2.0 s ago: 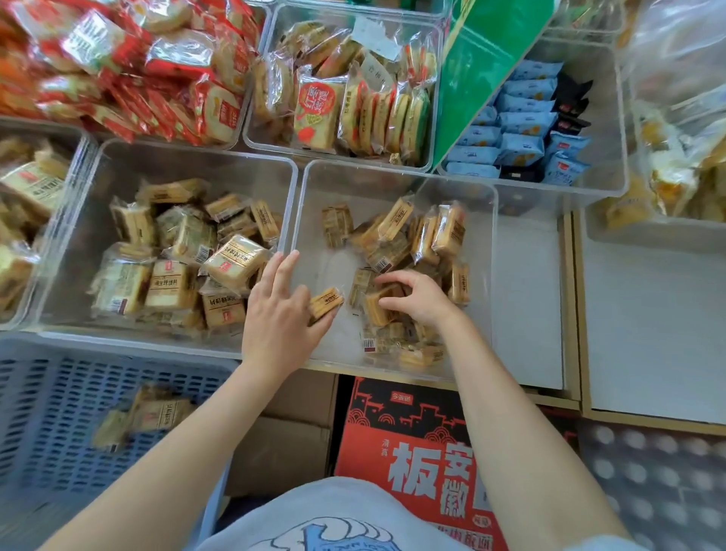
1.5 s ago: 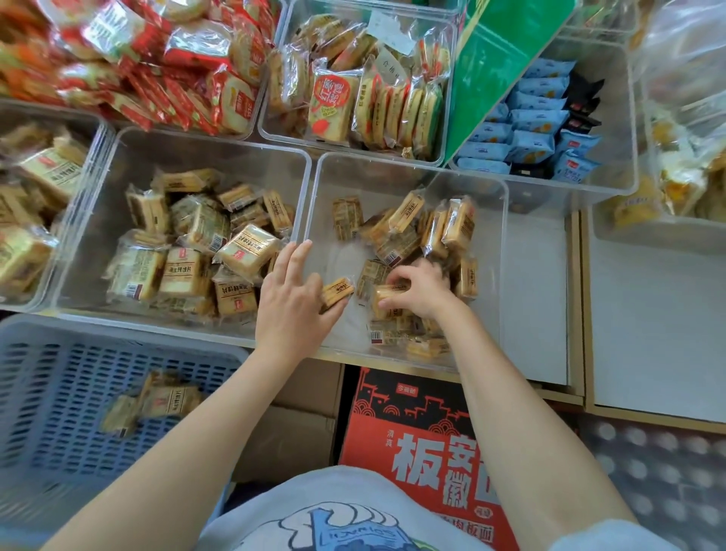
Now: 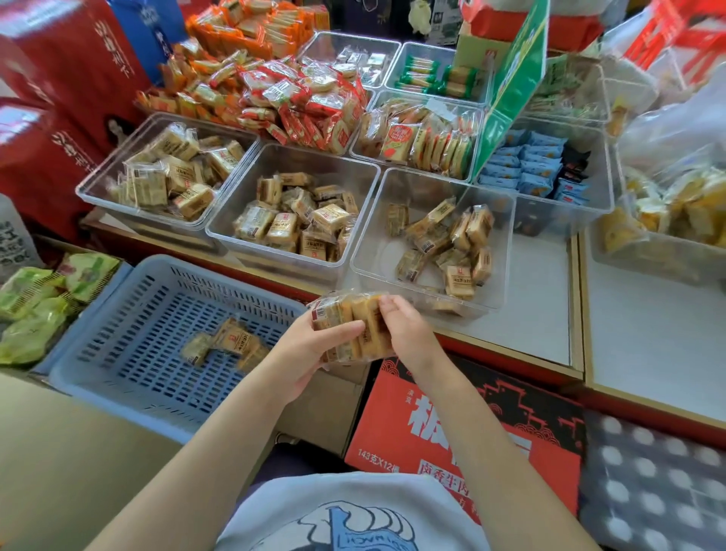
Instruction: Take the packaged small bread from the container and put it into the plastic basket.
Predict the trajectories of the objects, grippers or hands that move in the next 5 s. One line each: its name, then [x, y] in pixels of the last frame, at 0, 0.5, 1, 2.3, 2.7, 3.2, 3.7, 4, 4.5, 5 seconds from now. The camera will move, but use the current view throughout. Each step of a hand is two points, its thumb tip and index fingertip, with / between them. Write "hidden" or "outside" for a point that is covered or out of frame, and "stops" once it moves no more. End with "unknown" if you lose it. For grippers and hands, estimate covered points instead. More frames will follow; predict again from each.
small bread in clear wrapper: [337, 327] [337, 337] [343, 351] [340, 294] [345, 340] [339, 327] [348, 318] [344, 317] [322, 303] [321, 306]
small bread in clear wrapper: [372, 326] [389, 334] [398, 346] [399, 326] [405, 328] [402, 324] [397, 311] [389, 303] [343, 318] [346, 324]
left hand: [366, 328]/[363, 307] [342, 309]/[344, 304] [350, 318]/[354, 315] [339, 299]/[340, 286] [358, 308]/[359, 307] [335, 276]/[339, 281] [385, 292]/[387, 301] [352, 279]/[359, 305] [363, 318]/[332, 285] [358, 324]/[339, 292]
right hand: [383, 293]/[366, 306] [363, 313]/[366, 303] [362, 319]/[368, 324] [369, 288]/[370, 297] [359, 306]/[363, 305] [361, 294]/[370, 302] [383, 268]/[382, 259] [390, 265]/[370, 274] [354, 284]/[357, 289] [356, 276]/[359, 293]

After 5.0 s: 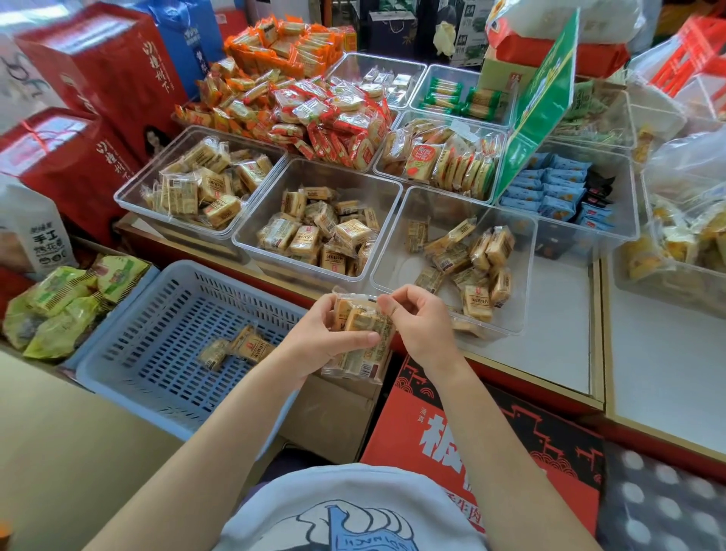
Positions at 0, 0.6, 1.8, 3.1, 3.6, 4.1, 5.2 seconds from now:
small bread in clear wrapper: [343, 322] [327, 314] [304, 262] [301, 217] stops
small bread in clear wrapper: [365, 340] [343, 303] [333, 258] [341, 210] stops
small bread in clear wrapper: [467, 326] [467, 326] [467, 326] [467, 326] [467, 326] [461, 323] [407, 279]
left hand: [380, 342]/[360, 308] [353, 299]/[348, 300] [318, 248]/[316, 251] [422, 298]/[412, 289] [422, 297]/[411, 290] [425, 293]/[413, 289] [406, 279]/[394, 269]
right hand: [378, 294]/[381, 310] [364, 305]/[373, 313] [327, 261]/[340, 267] [442, 303]/[447, 307] [449, 318]/[454, 316] [459, 308]/[464, 311] [421, 311]/[430, 305]

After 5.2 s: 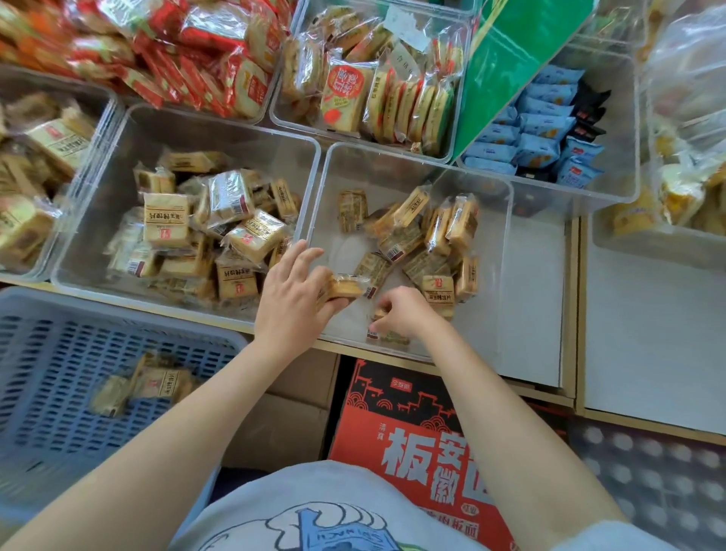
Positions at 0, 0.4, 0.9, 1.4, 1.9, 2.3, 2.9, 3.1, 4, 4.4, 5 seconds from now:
small bread in clear wrapper: [344, 287] [333, 273] [310, 394] [288, 489] [298, 535] [294, 550] [260, 480] [259, 491] [296, 511] [254, 548] [267, 497]
small bread in clear wrapper: [388, 327] [387, 306] [372, 364] [357, 500] [371, 529] [370, 528] [349, 541] [353, 549] outside outside [322, 483]
left hand: [341, 301]/[322, 286] [340, 285]/[321, 278] [317, 376]/[314, 337] [302, 474]/[305, 434] [289, 471]/[290, 475] [280, 474]/[288, 471] [263, 467]/[275, 432] [259, 474]/[275, 445] [273, 462]/[252, 421] [288, 532]/[302, 488] [325, 510]/[296, 455]
right hand: [367, 328]/[379, 309] [371, 299]/[382, 295] [362, 334]/[367, 322] [325, 451]/[321, 448] [328, 473]/[324, 484] [323, 481]/[332, 492] [288, 491]/[310, 473] [296, 492]/[308, 495] [305, 513]/[315, 523] outside [319, 433]/[314, 438]

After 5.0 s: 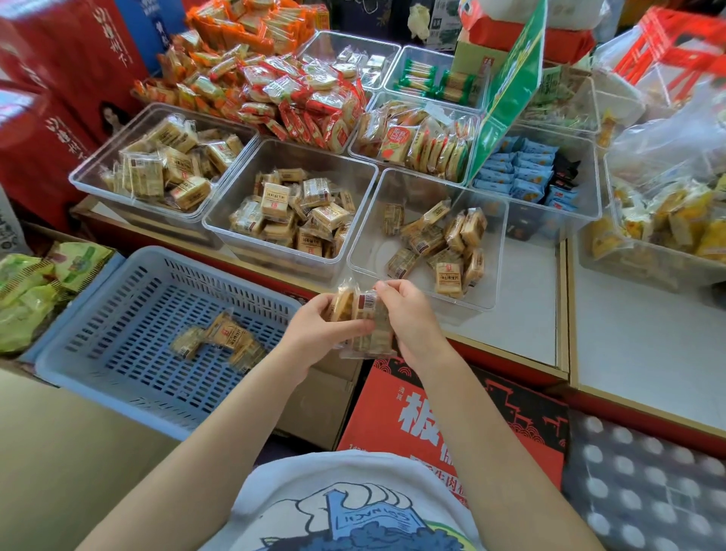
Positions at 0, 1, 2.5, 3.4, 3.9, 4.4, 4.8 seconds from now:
small bread in clear wrapper: [341, 309] [324, 309] [299, 285] [299, 217] [268, 224] stops
small bread in clear wrapper: [372, 323] [365, 298] [340, 275] [328, 213] [311, 237] stops
small bread in clear wrapper: [400, 264] [400, 264] [400, 264] [400, 264] [400, 264] [387, 248] [391, 244]
left hand: [376, 324]/[357, 304] [330, 287]/[338, 297] [283, 268]/[302, 271] [289, 224]/[282, 213] [374, 240]/[359, 214] [375, 246]/[360, 217] [372, 227]/[362, 218]
right hand: [376, 281]/[370, 292] [367, 288]/[362, 292] [340, 257]/[328, 263] [329, 208]/[330, 204] [396, 250]/[405, 269] [382, 247]/[391, 251] [394, 246]/[400, 242]

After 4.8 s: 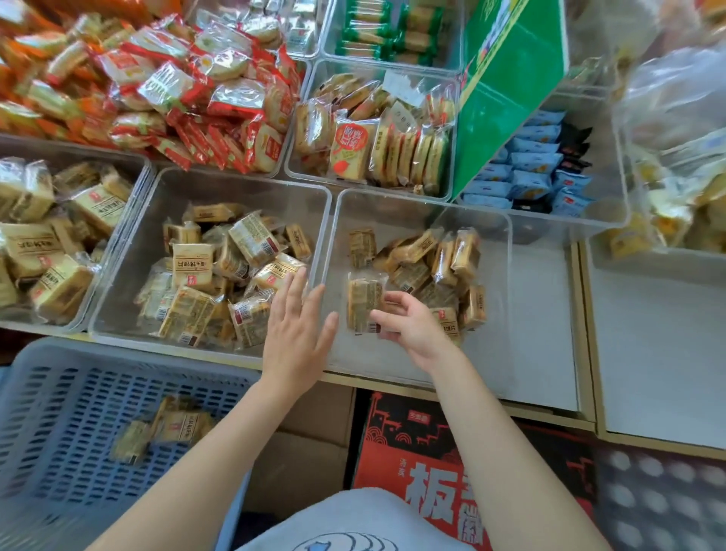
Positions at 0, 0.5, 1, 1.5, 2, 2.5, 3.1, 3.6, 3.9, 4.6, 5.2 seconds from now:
small bread in clear wrapper: [364, 304] [363, 319] [365, 321] [347, 335] [290, 500] outside outside [233, 503] [241, 492] [246, 492] [242, 515]
small bread in clear wrapper: [445, 324] [441, 327] [421, 326] [405, 335] [360, 495] outside outside [351, 529] outside [342, 532] [299, 532]
left hand: [334, 310]/[319, 281] [373, 322]/[343, 336] [373, 319]/[341, 334] [350, 337]/[360, 346] [301, 479]/[305, 438] [271, 546]/[274, 519] outside [234, 519]/[233, 478] [243, 494]/[240, 463] [252, 489]/[234, 458] [276, 522]/[246, 488]
right hand: [368, 314]/[376, 299] [435, 319]/[448, 314] [418, 325]/[441, 309] [411, 322]/[399, 312] [330, 448]/[338, 467] [293, 535]/[301, 550] outside [317, 486]/[310, 482] [280, 514]/[287, 515] [307, 480]/[320, 495] [306, 486]/[306, 494]

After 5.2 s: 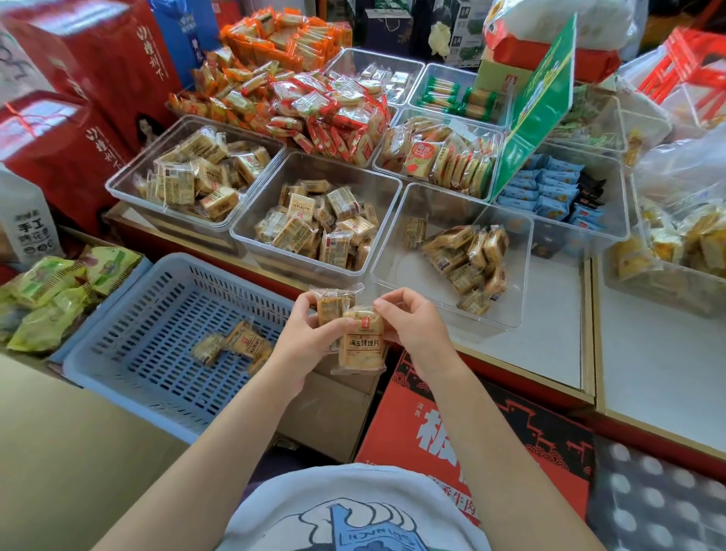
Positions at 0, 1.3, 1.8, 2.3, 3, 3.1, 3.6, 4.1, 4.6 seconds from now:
small bread in clear wrapper: [334, 310] [334, 329] [344, 333] [317, 299] [293, 202] [297, 203] [268, 206] stops
small bread in clear wrapper: [362, 340] [359, 336] [336, 303] [322, 270] [328, 190] stops
small bread in clear wrapper: [474, 302] [474, 302] [474, 302] [474, 302] [474, 302] [474, 302] [474, 302] [460, 273] [414, 246]
left hand: [353, 319]/[336, 301] [338, 289]/[350, 309] [336, 293]/[342, 304] [318, 268]/[323, 271] [289, 196]/[273, 176] [297, 201]/[287, 181] [323, 211]/[309, 196] [405, 247]/[387, 222] [409, 235]/[396, 220]
right hand: [376, 301]/[375, 307] [375, 293]/[373, 304] [359, 304]/[363, 315] [347, 280]/[353, 287] [331, 186]/[344, 177] [325, 193]/[334, 175] [333, 194]/[333, 184] [451, 237]/[443, 254] [423, 238]/[422, 243]

